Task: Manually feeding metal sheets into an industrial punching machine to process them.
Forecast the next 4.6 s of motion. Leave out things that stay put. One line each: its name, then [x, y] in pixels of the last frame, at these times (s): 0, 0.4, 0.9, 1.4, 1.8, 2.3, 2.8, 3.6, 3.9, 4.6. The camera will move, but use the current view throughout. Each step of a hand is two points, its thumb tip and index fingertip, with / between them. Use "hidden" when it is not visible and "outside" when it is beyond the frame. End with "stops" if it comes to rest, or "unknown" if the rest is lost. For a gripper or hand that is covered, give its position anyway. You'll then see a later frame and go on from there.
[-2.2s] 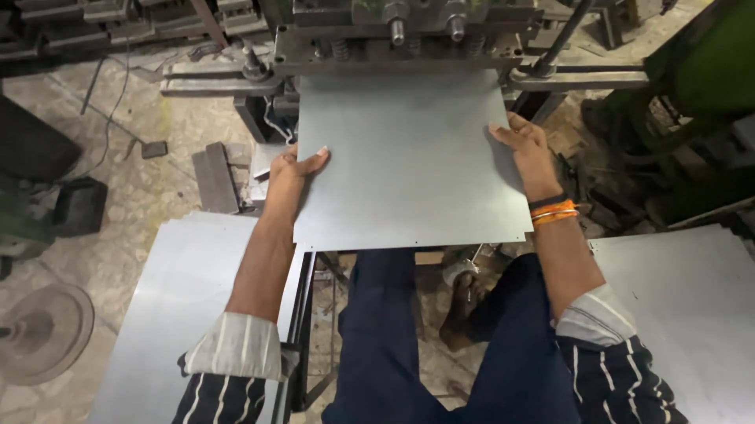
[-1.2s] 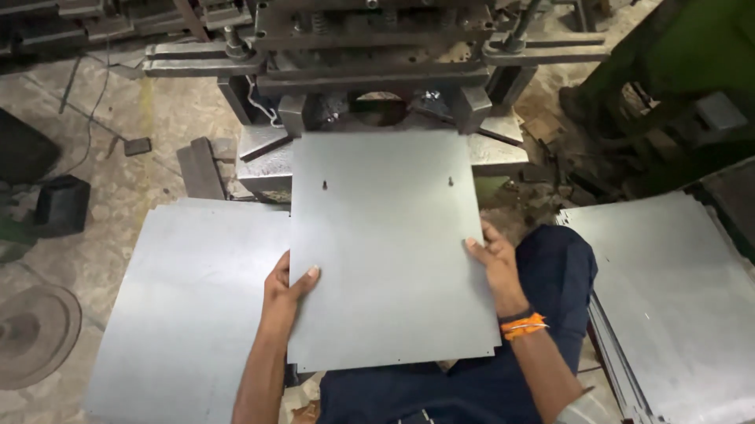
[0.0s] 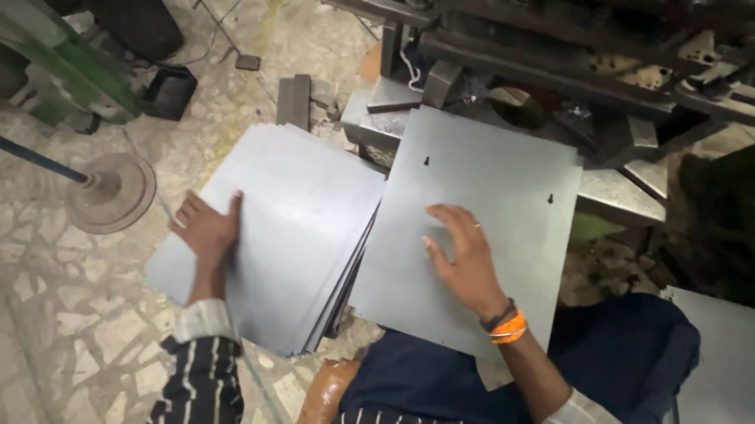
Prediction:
grey metal sheet: [281, 236] [256, 192] [623, 228] [622, 163] [627, 135] [641, 135] [669, 129] [628, 177] [542, 253] [619, 387]
grey metal sheet: hidden [341, 249] [341, 249] [341, 249] [341, 249] [341, 249] [341, 249] [341, 249] [341, 249] [260, 252]
left hand: [240, 195]/[191, 195] [158, 152]/[153, 177] [421, 190]/[415, 144] [477, 126]/[466, 111] [476, 109]/[464, 89] [480, 105]/[467, 90] [479, 97]/[466, 84] [450, 147]/[435, 112] [407, 212]/[397, 184] [211, 201]/[178, 217]
right hand: [425, 242]/[426, 212] [398, 252]/[391, 229] [605, 232]/[617, 209] [640, 144]/[644, 132] [642, 129]/[656, 125] [649, 132]/[654, 124] [642, 130]/[653, 134] [611, 194]/[632, 178] [578, 258]/[591, 237] [352, 222]/[337, 170]

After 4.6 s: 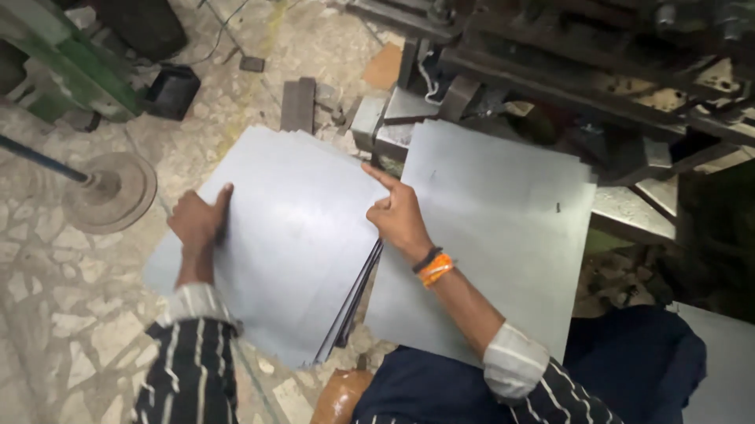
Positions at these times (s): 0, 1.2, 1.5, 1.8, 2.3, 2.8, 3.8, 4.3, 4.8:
grey metal sheet: [281, 241] [566, 198] [580, 197] [575, 200] [583, 150] [590, 151] [565, 149] [517, 256] [489, 244]
left hand: [231, 189]/[197, 203] [490, 189]/[473, 166] [482, 156]/[473, 152] [454, 176]/[449, 172] [495, 127]/[482, 123] [492, 123]/[479, 124] [481, 124]/[469, 117] [431, 249]/[421, 209] [340, 167]/[317, 145]
right hand: [378, 217]/[366, 164] [655, 233]/[672, 223] [685, 229]/[686, 211] [685, 238]/[689, 218] [668, 166]/[675, 150] [679, 171]/[688, 168] [660, 166]/[674, 150] [603, 302]/[623, 270] [435, 226]/[429, 204]

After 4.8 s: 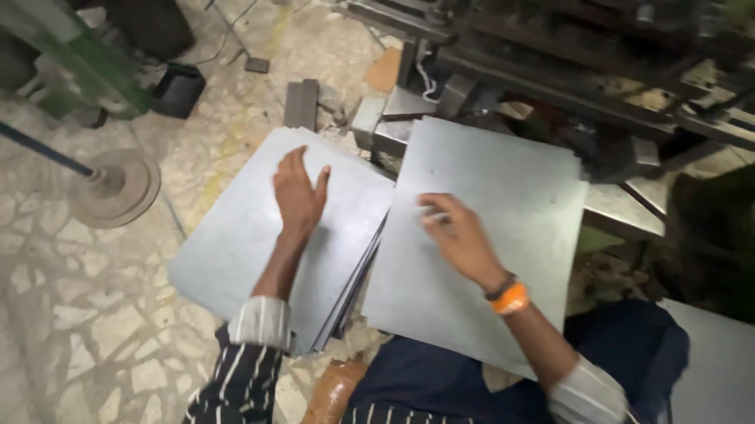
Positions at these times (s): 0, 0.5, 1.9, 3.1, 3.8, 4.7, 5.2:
grey metal sheet: [283, 236] [260, 208] [587, 153] [529, 247] [559, 321] stops
grey metal sheet: hidden [313, 230] [313, 230] [313, 230] [277, 242] [567, 190] [576, 147]
left hand: [330, 168]/[307, 147] [188, 140]/[175, 161] [489, 123]/[476, 103] [439, 232]/[428, 201] [242, 186]/[200, 199] [448, 176]/[449, 147] [481, 119]/[467, 103]
right hand: [424, 219]/[418, 198] [349, 224]/[361, 183] [647, 163]/[654, 146] [580, 280]/[594, 256] [350, 237]/[341, 223] [629, 215]/[632, 209] [632, 137]/[632, 140]

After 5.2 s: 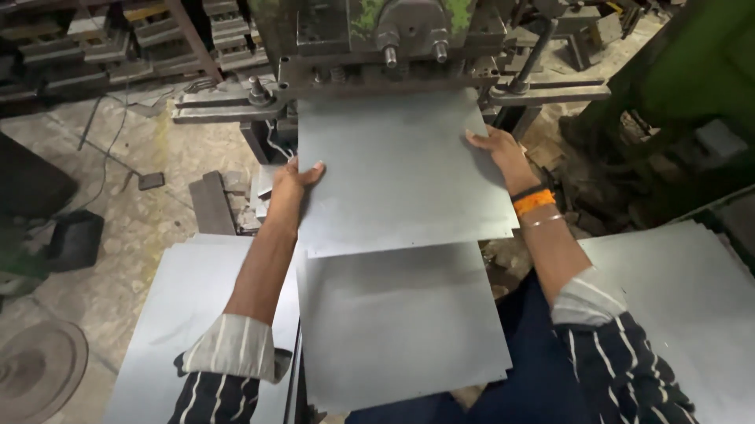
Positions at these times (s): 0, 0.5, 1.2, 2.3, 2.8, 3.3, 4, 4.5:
grey metal sheet: [399, 167] [407, 173] [408, 197] [338, 296] stops
grey metal sheet: [198, 330] [198, 330] [198, 330] [183, 356] [215, 282] [399, 216] [396, 172] [393, 170]
left hand: [329, 166]/[316, 155] [327, 169]/[321, 157] [336, 220]/[316, 199] [110, 327]/[59, 357] [102, 283]/[105, 297] [330, 254]/[313, 223] [325, 174]/[314, 166] [331, 173]/[313, 162]
right hand: [460, 134]/[465, 134] [472, 141]/[475, 139] [487, 181]/[491, 164] [251, 335]/[248, 318] [330, 306]/[326, 281] [482, 215]/[487, 195] [474, 149]/[475, 138] [474, 145]/[476, 132]

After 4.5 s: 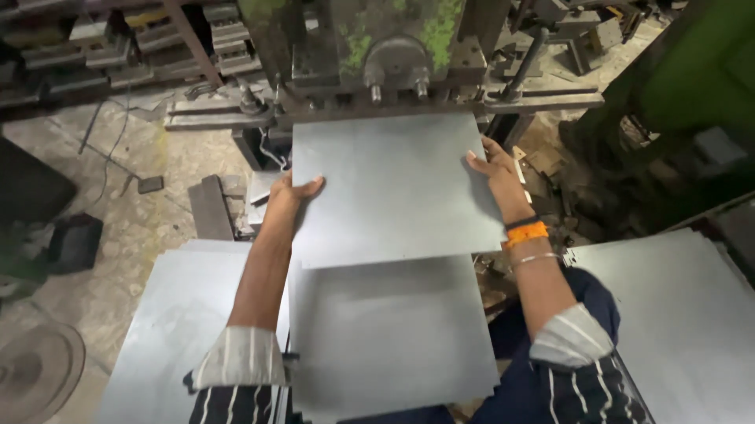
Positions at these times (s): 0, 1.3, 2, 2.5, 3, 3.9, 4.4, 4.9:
grey metal sheet: [392, 177] [385, 279] stops
grey metal sheet: [191, 332] [207, 361] [180, 362] [220, 288] [390, 229] [385, 180] [385, 181] [383, 226]
left hand: [330, 181]/[312, 170] [142, 323]/[112, 358] [108, 324]/[71, 352] [113, 271]/[116, 305] [326, 257]/[312, 219] [322, 185]/[308, 168] [321, 186]/[309, 170] [325, 251]/[301, 229]
right hand: [470, 152]/[473, 139] [222, 343]/[216, 324] [230, 345]/[224, 329] [334, 297]/[309, 280] [474, 224]/[482, 207] [472, 153]/[471, 151] [465, 159]/[466, 154] [465, 220]/[474, 195]

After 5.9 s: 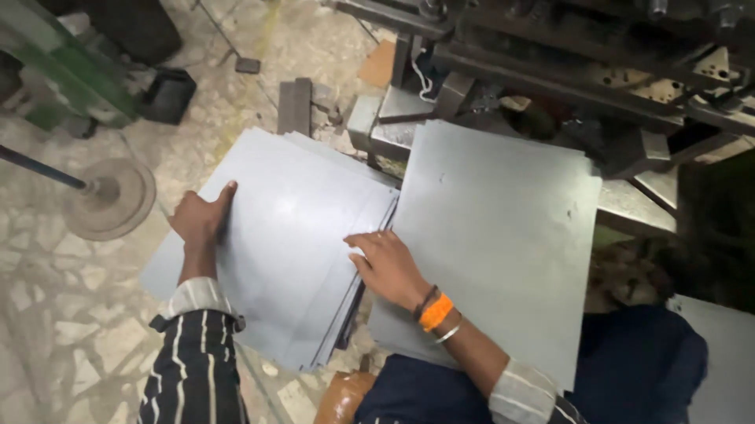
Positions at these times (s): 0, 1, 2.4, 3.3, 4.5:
grey metal sheet: [274, 245] [567, 197] [574, 155] [573, 149] [501, 260]
grey metal sheet: hidden [317, 238] [317, 238] [317, 238] [288, 252]
left hand: [235, 184]/[199, 201] [459, 214]/[457, 181] [488, 130]/[475, 126] [484, 129]/[467, 103] [245, 207]/[187, 211]
right hand: [354, 259]/[347, 242] [643, 244]/[648, 220] [666, 178]/[669, 160] [669, 168]/[675, 149] [351, 246]/[343, 234]

